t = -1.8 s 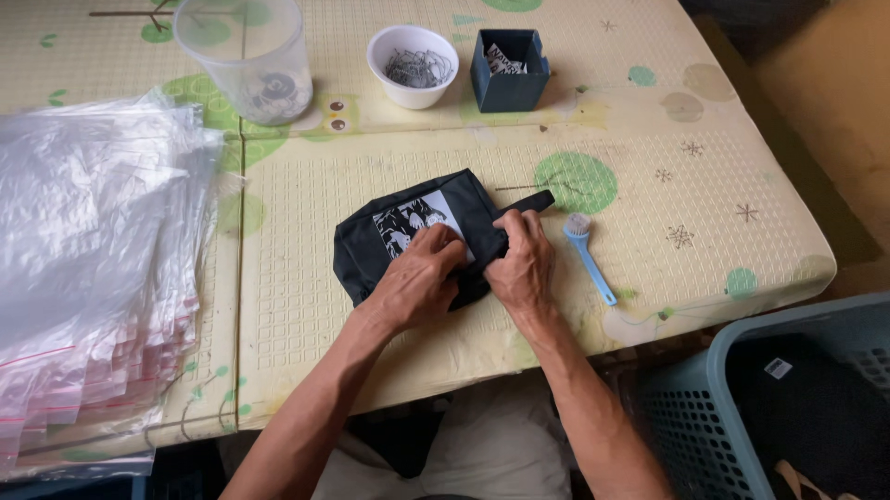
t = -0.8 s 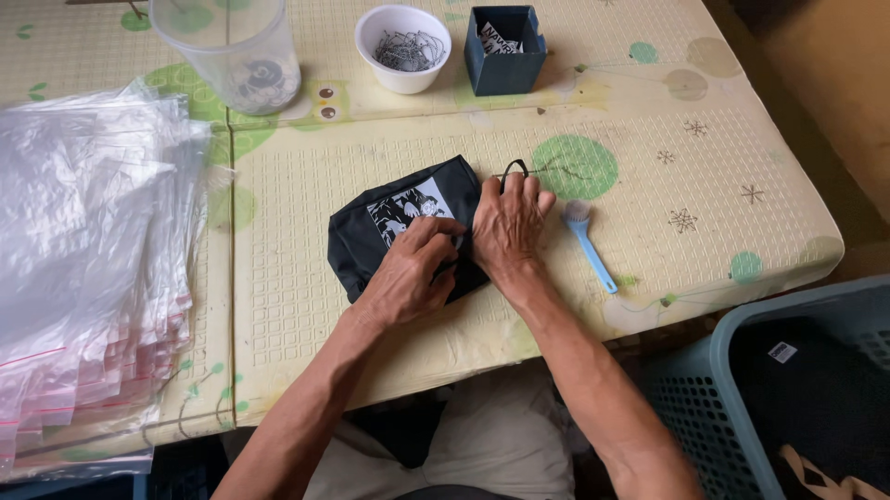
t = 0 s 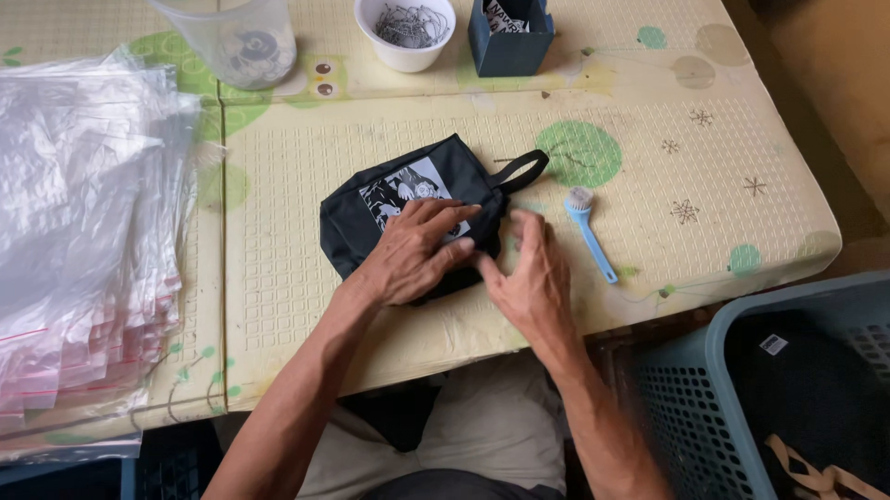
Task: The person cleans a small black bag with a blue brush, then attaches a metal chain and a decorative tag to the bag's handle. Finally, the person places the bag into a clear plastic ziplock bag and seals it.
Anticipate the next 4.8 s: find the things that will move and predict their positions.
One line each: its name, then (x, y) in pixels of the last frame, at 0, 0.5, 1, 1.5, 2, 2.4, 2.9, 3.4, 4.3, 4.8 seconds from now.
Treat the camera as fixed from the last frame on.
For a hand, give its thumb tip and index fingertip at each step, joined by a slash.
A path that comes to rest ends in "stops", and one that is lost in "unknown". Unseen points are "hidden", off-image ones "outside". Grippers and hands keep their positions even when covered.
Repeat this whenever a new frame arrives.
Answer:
left hand: (471, 241)/(478, 210) (467, 231)/(491, 199) (466, 230)/(483, 195) (460, 238)/(478, 207) (457, 237)/(479, 208) (464, 234)/(478, 207) (467, 256)/(471, 245) stops
right hand: (477, 256)/(516, 214) (480, 251)/(496, 237) (509, 242)/(511, 233) (453, 266)/(461, 268) (444, 274)/(454, 278) (494, 248)/(517, 238) (507, 217)/(515, 219) (509, 233)/(513, 230) (510, 216)/(514, 221) (486, 248)/(502, 245)

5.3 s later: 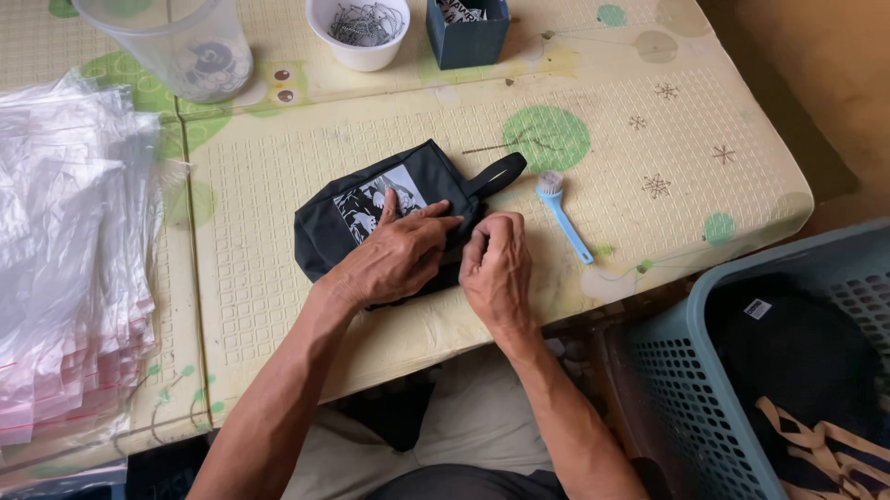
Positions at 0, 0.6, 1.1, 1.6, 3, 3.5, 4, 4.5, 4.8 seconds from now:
right hand: (481, 234)/(482, 236) (479, 246)/(497, 232) (484, 240)/(489, 238) (481, 238)/(482, 236) (466, 259)/(477, 255) (470, 249)/(469, 251) (469, 244)/(473, 242) (461, 253)/(468, 249) (461, 249)/(469, 245)

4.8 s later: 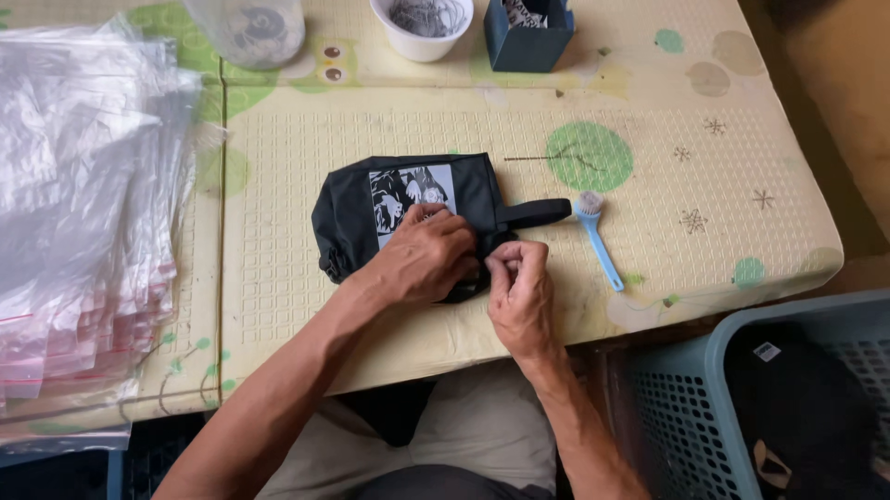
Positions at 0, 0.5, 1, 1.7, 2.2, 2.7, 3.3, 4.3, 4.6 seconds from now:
left hand: (471, 261)/(464, 257) (467, 268)/(464, 260) (468, 262)/(462, 260) (470, 264)/(465, 258) (465, 274)/(461, 271) (465, 263)/(463, 263) (468, 271)/(467, 259) (369, 109)/(382, 146) (356, 95)/(366, 128)
right hand: (495, 258)/(505, 256) (493, 261)/(504, 261) (494, 270)/(513, 257) (493, 267)/(514, 251) (499, 259)/(499, 258) (478, 271)/(488, 270) (488, 256)/(493, 249) outside outside

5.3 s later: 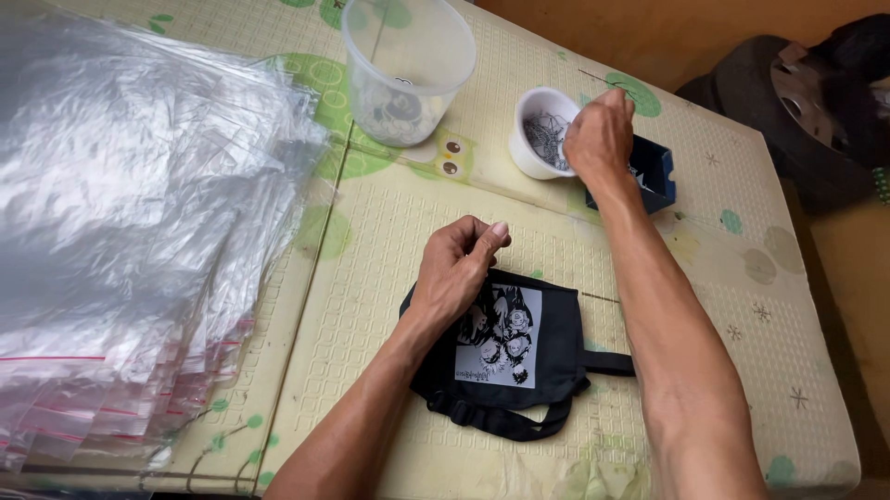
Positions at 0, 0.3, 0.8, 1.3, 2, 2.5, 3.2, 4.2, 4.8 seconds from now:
metal ball chain: hidden (583, 129) (627, 87) (619, 57) (605, 62) (595, 66) (634, 396) outside outside
left hand: (504, 225)/(493, 256) (503, 223)/(490, 254) (501, 220)/(496, 247) (502, 220)/(487, 254) (504, 224)/(502, 249) (499, 218)/(490, 242) (604, 412)/(594, 386) outside/(579, 471) (600, 487)/(587, 473)
right hand: (573, 128)/(581, 132) (602, 100)/(596, 112) (642, 60)/(642, 60) (617, 73)/(613, 69) (523, 118)/(539, 111) (625, 38)/(623, 49) (672, 395)/(662, 392) outside/(614, 484) (597, 481)/(590, 479)

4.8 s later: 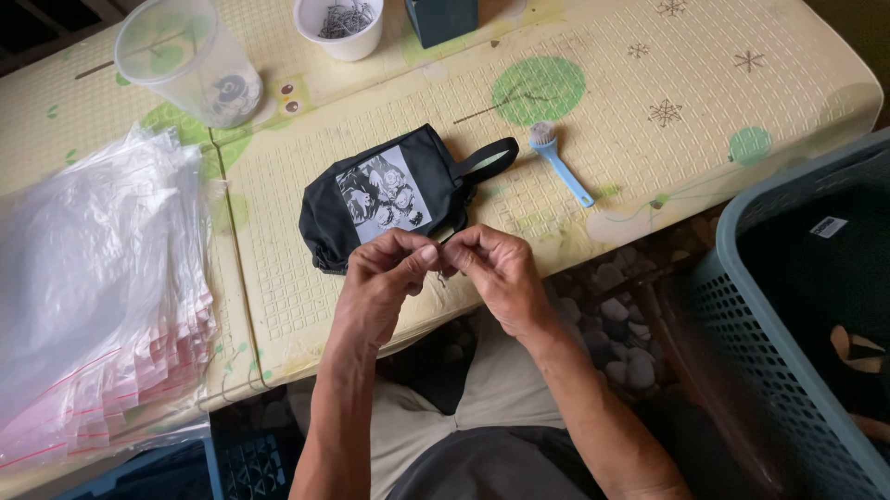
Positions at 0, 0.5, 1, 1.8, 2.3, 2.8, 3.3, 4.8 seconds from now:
metal ball chain: (441, 264) (429, 255) (429, 254) (430, 255) (433, 263) (452, 268) (464, 270) (454, 206)
left hand: (439, 247)/(437, 244) (424, 229)/(423, 229) (422, 229)/(422, 229) (418, 233)/(413, 235) (424, 243)/(417, 251) (442, 253)/(442, 251) (462, 265)/(462, 274) (445, 215)/(447, 210)
right hand: (439, 244)/(441, 247) (430, 256)/(430, 254) (430, 255)/(431, 252) (440, 266)/(440, 259) (443, 272)/(438, 266) (436, 281)/(446, 249) (467, 276)/(461, 276) (462, 205)/(461, 209)

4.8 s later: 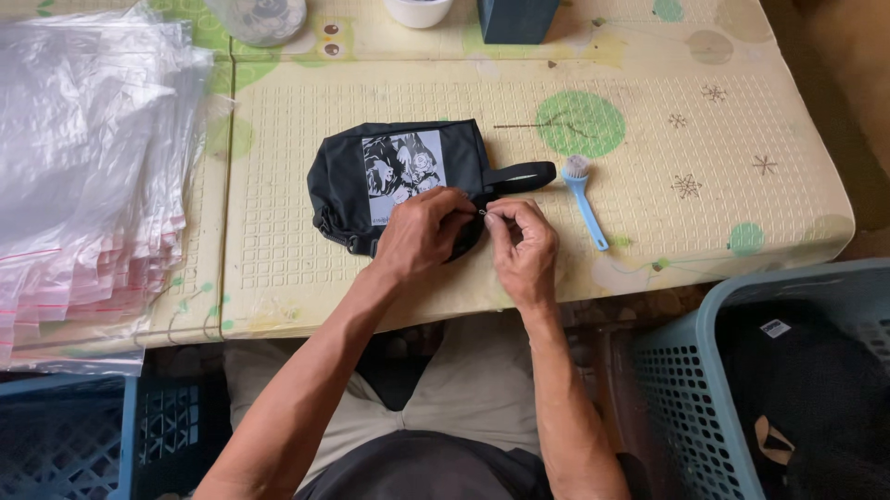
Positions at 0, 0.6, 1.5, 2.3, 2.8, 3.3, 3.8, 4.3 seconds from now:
metal ball chain: (481, 211) (474, 207) (464, 212) (464, 215) (466, 209) (461, 204) stops
left hand: (466, 216)/(470, 213) (460, 209)/(468, 204) (457, 210)/(465, 207) (455, 218)/(456, 212) (455, 204)/(453, 205) (449, 196)/(450, 201) (452, 201)/(448, 186) (451, 202)/(443, 193)
right hand: (492, 213)/(489, 216) (485, 208)/(483, 209) (468, 208)/(469, 206) (469, 212)/(469, 207) (473, 206)/(473, 210) (456, 207)/(455, 203) stops

